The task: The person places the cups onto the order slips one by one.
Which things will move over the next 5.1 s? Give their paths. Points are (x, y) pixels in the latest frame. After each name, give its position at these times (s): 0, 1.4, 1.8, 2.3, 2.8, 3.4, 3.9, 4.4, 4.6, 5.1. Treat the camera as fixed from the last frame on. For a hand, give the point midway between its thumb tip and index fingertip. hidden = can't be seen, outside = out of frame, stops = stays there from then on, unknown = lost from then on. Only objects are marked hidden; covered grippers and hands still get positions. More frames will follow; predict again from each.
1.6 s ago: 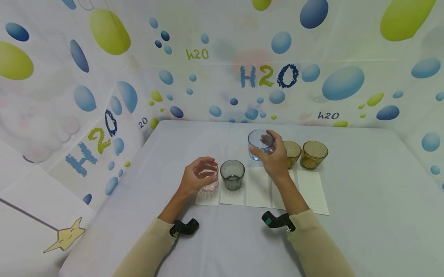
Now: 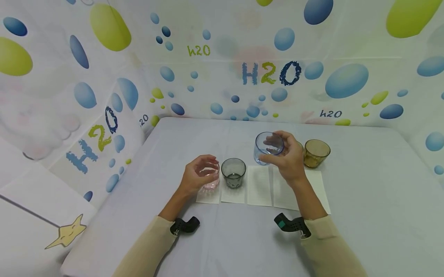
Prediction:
blue glass cup: (268, 148) (263, 167) (261, 171) stops
right hand: (262, 145) (256, 164) (254, 167) (254, 170) (254, 173) (254, 171) (255, 165) (261, 151) (265, 146) (276, 142)

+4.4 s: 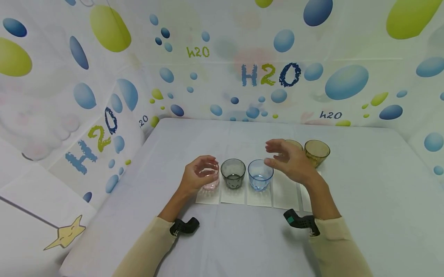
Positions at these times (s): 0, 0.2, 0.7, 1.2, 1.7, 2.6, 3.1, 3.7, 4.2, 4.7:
amber glass cup: (293, 145) (293, 145) (293, 145) (293, 145) (293, 145) (285, 153) stops
right hand: (260, 152) (264, 148) (275, 143) (277, 141) (275, 141) (274, 140) (275, 140) stops

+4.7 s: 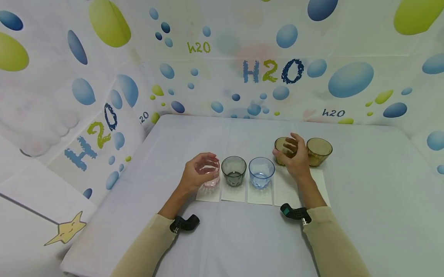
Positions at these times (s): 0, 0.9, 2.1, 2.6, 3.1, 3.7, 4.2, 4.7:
amber glass cup: (284, 151) (285, 150) (291, 144) (294, 143) (295, 146) (295, 154) (293, 161) (290, 168)
right hand: (278, 141) (277, 144) (282, 138) (286, 137) (286, 141) (285, 151) (283, 159) (280, 166)

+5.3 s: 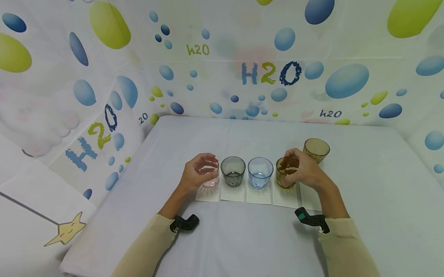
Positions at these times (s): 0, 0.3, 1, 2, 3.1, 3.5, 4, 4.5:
right hand: (278, 170) (277, 171) (276, 172) (282, 151) (309, 129) (310, 132) (306, 136) (306, 138)

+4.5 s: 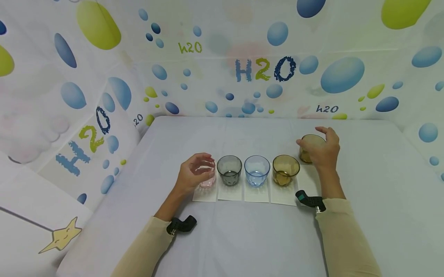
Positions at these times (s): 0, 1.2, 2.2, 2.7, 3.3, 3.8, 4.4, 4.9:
amber glass cup: (310, 148) (310, 148) (309, 148) (309, 148) (310, 148) (311, 146) (311, 138) (318, 137)
right hand: (302, 134) (303, 133) (301, 135) (301, 137) (300, 142) (302, 142) (304, 133) (309, 130)

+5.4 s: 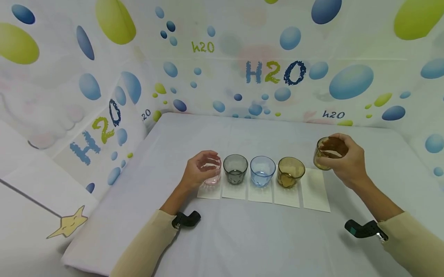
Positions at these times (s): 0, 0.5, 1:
amber glass cup: (330, 153) (325, 163) (321, 171)
right hand: (317, 148) (315, 158) (309, 167)

